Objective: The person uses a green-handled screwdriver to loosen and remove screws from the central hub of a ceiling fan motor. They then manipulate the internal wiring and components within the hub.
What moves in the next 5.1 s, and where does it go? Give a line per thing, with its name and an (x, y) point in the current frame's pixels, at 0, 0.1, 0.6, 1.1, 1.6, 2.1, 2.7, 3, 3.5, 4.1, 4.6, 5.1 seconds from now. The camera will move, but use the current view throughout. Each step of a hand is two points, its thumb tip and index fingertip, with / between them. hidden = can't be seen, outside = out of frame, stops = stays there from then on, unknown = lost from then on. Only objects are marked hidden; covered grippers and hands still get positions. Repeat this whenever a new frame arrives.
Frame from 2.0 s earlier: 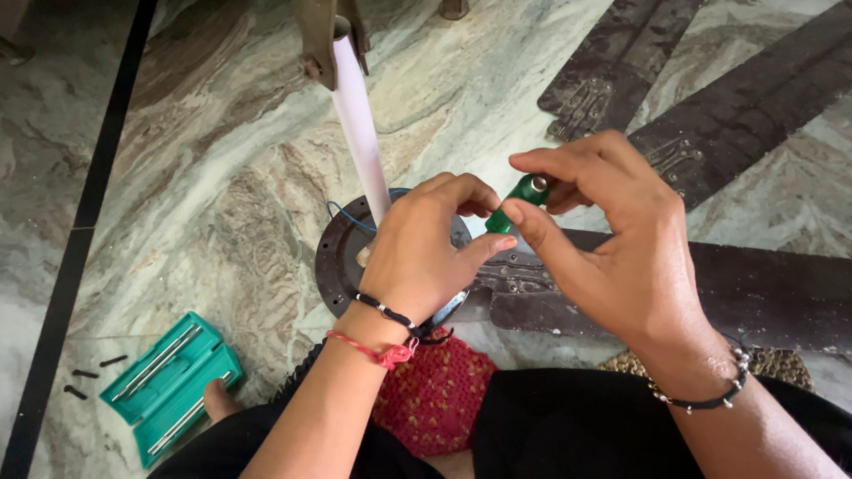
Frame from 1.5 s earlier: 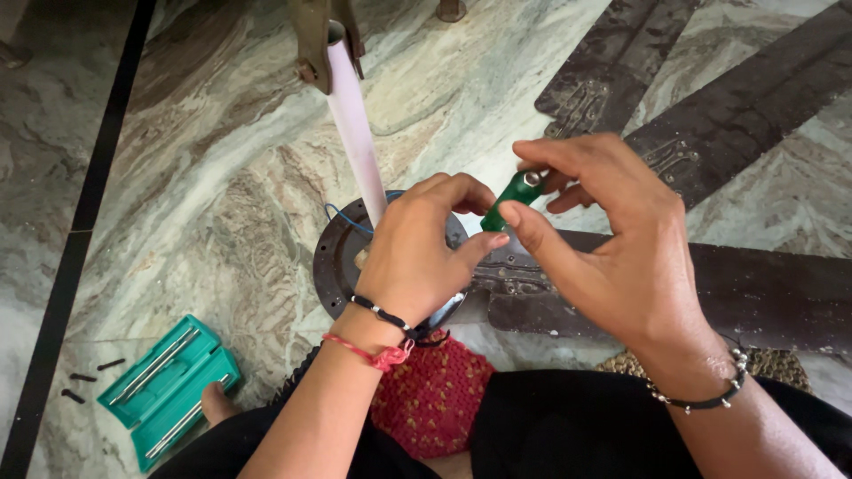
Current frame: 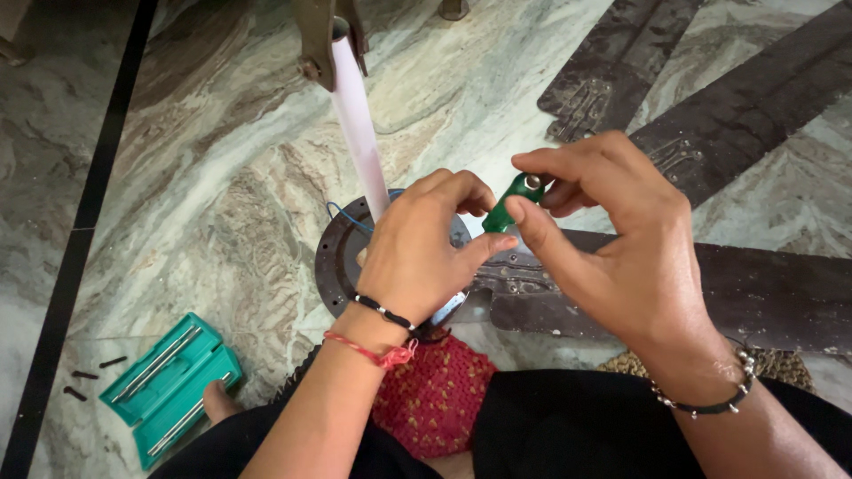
left hand: (506, 244)/(482, 210) (502, 241)/(491, 202) (504, 244)/(484, 211) (500, 244)/(489, 205) (500, 238)/(501, 199) (499, 240)/(502, 195) (502, 245)/(507, 202) (504, 249)/(485, 215) stops
right hand: (513, 205)/(520, 156) (525, 198)/(523, 153) (509, 208)/(519, 159) (507, 204)/(519, 150) (525, 196)/(519, 151) (524, 197)/(523, 149) (532, 203)/(526, 148) (506, 213)/(527, 153) stops

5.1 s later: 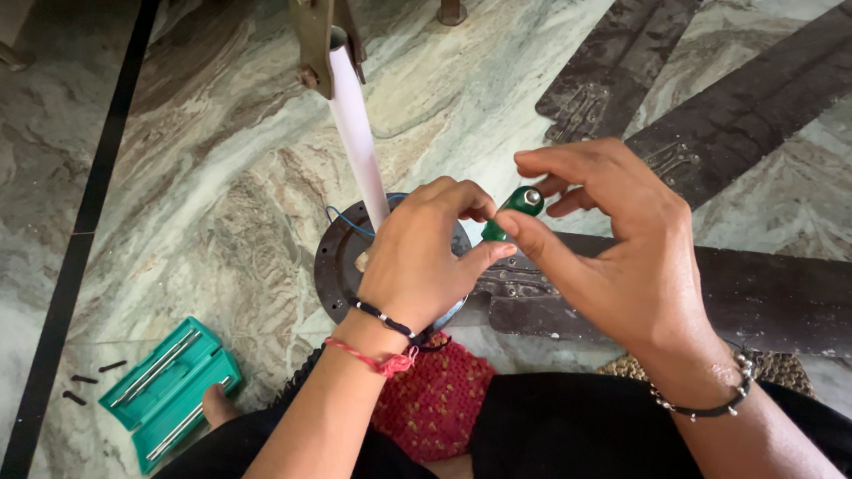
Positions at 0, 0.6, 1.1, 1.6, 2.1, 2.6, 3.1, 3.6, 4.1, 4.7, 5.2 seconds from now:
left hand: (505, 253)/(485, 219) (508, 251)/(480, 217) (511, 254)/(488, 221) (502, 255)/(482, 221) (502, 252)/(481, 221) (502, 252)/(489, 218) (507, 246)/(496, 209) (506, 247)/(500, 210) (500, 248)/(499, 204) stops
right hand: (507, 217)/(526, 158) (508, 218)/(524, 162) (508, 215)/(524, 159) (504, 221)/(529, 156) (507, 221)/(524, 161) (505, 227)/(522, 162) (522, 215)/(522, 156) stops

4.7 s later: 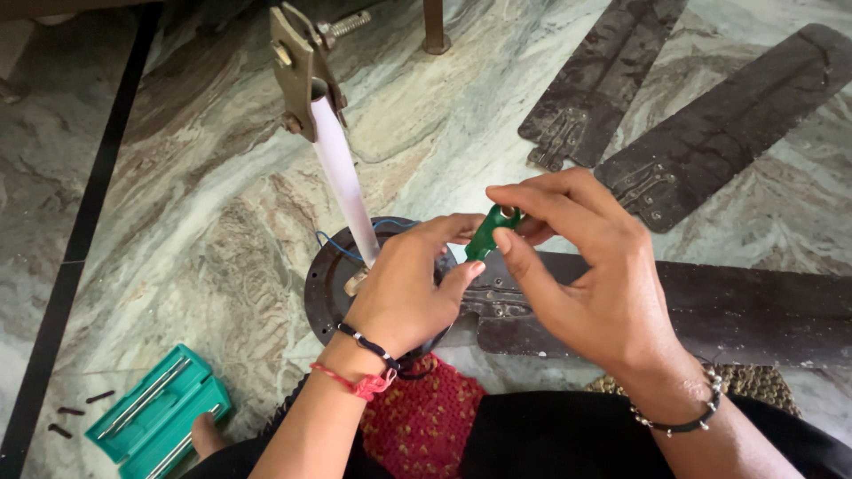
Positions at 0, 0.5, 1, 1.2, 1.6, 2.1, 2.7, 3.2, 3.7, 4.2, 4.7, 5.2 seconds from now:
green-handled screwdriver: (479, 245) (483, 249) (495, 249) (500, 248) (506, 241) (511, 243) (509, 242) (506, 242) (494, 246) (489, 253) (482, 258) (479, 252)
left hand: (483, 268)/(482, 221) (487, 269)/(484, 223) (460, 260)/(477, 228) (456, 273)/(469, 242) (452, 288)/(466, 257) (441, 291)/(453, 286) (440, 286)/(449, 285) (449, 284)/(453, 281) (450, 288)/(450, 282) (450, 286)/(452, 277) stops
right hand: (500, 237)/(496, 190) (500, 239)/(498, 193) (506, 231)/(510, 183) (509, 227)/(515, 181) (516, 217)/(526, 175) (517, 212)/(531, 176) (516, 213)/(535, 188) (515, 210)/(535, 187) (504, 226)/(508, 188) (496, 244)/(493, 180) (486, 253)/(476, 195) (487, 251)/(480, 184)

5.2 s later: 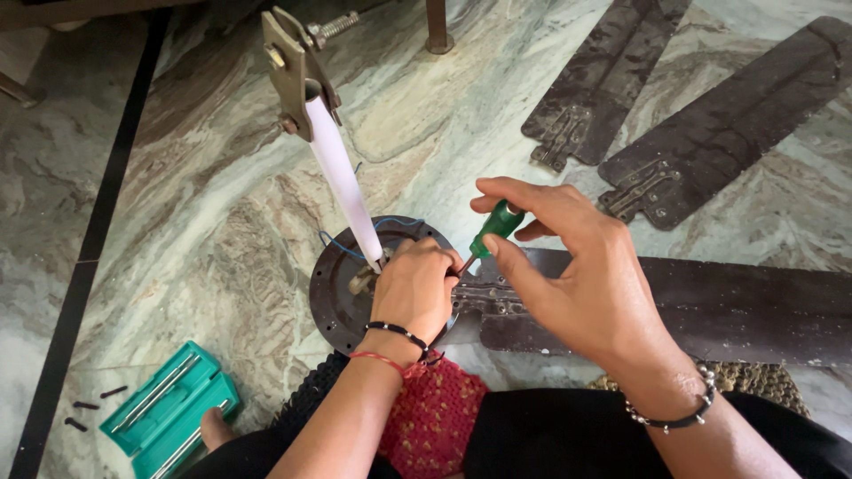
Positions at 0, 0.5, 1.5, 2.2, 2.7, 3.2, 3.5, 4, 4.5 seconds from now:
green-handled screwdriver: (482, 245) (493, 252) (483, 188) (470, 201) (458, 193) stops
left hand: (454, 281)/(460, 273) (455, 282)/(459, 276) (460, 250)/(463, 211) (445, 265)/(458, 254) (452, 278)/(461, 250) (453, 271)/(462, 261) (453, 267)/(459, 252) (470, 250)/(470, 234) (469, 241)/(474, 216)
right hand: (490, 245)/(482, 178) (491, 236)/(499, 184) (504, 206)/(519, 195) (492, 224)/(495, 212) (469, 289)/(467, 272) (470, 285)/(469, 273) (473, 281)/(473, 272) (488, 252)/(482, 238) (490, 246)/(481, 230)

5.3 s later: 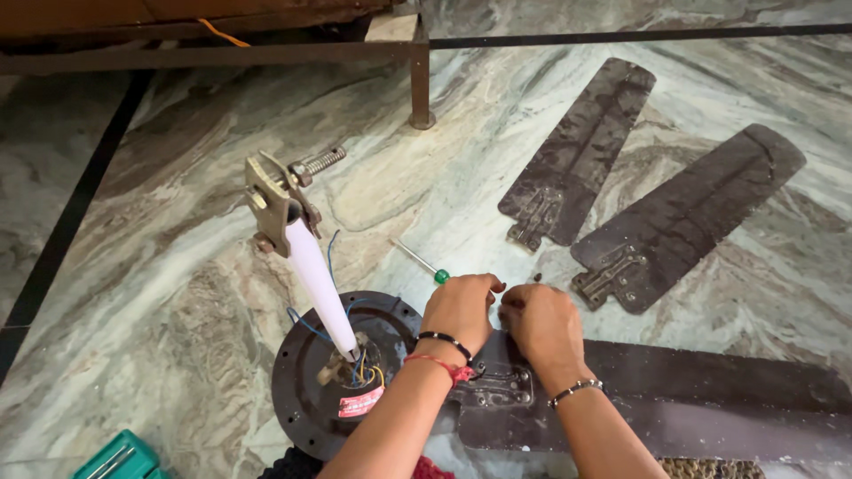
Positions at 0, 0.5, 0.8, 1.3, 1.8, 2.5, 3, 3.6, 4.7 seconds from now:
green-handled screwdriver: (441, 277) (441, 277) (441, 277) (441, 277) (441, 277) (434, 301) (430, 318) (439, 332) (437, 366)
dark brown speckled fan blade: (659, 400) (659, 400) (656, 333) (509, 170) (461, 178) (449, 224) stops
fan motor with white downrod: (357, 375) (357, 375) (357, 375) (357, 375) (357, 375) (357, 375) (357, 375) (372, 378) (361, 399)
left hand: (484, 302)/(500, 286) (503, 300)/(495, 299) (502, 285)/(497, 291) (437, 238)/(438, 243) (395, 235)/(394, 240) (419, 279)/(413, 263) (419, 309)/(421, 296) (352, 339)/(352, 317) (360, 360)/(373, 335)
right hand: (505, 310)/(507, 301) (523, 292)/(518, 278) (526, 274)/(526, 268) (507, 259)/(542, 230) (457, 269)/(486, 237) (424, 330)/(434, 325) (434, 314)/(444, 302) (457, 303)/(462, 302) (469, 316)/(468, 314)

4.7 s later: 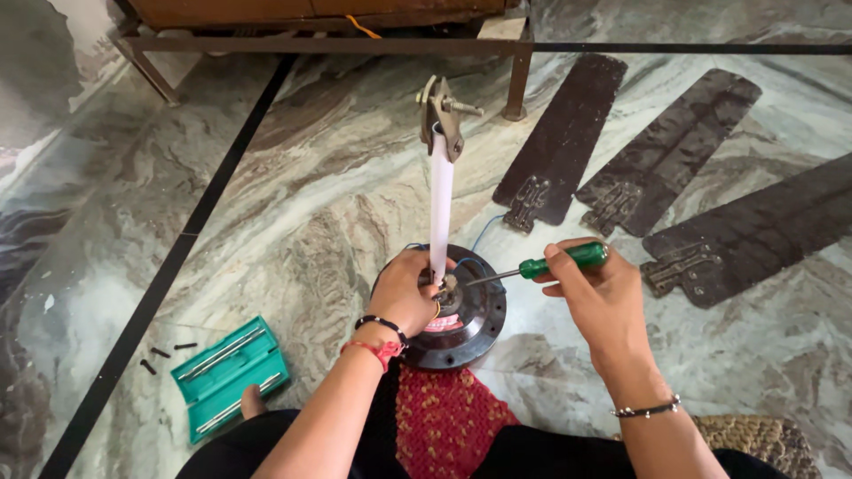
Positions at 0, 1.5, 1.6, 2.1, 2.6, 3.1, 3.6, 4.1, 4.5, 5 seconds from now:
green-handled screwdriver: (528, 269) (426, 303) (423, 304) (408, 311) (413, 313) (428, 298) (421, 306) (404, 311) (398, 316) (397, 319)
fan motor with white downrod: (441, 305) (415, 318) (414, 320) (426, 319) (430, 318) (431, 317) (425, 321) (418, 325) stops
left hand: (433, 288)/(449, 266) (454, 310)/(451, 281) (461, 322)/(447, 282) (444, 315)/(443, 277) stops
right hand: (552, 252)/(551, 253) (506, 259)/(519, 239) (505, 259)/(520, 237) (464, 255)/(488, 225) (456, 255)/(474, 227) (462, 244)/(477, 215) (472, 246)/(486, 217) (467, 247)/(482, 219) stops

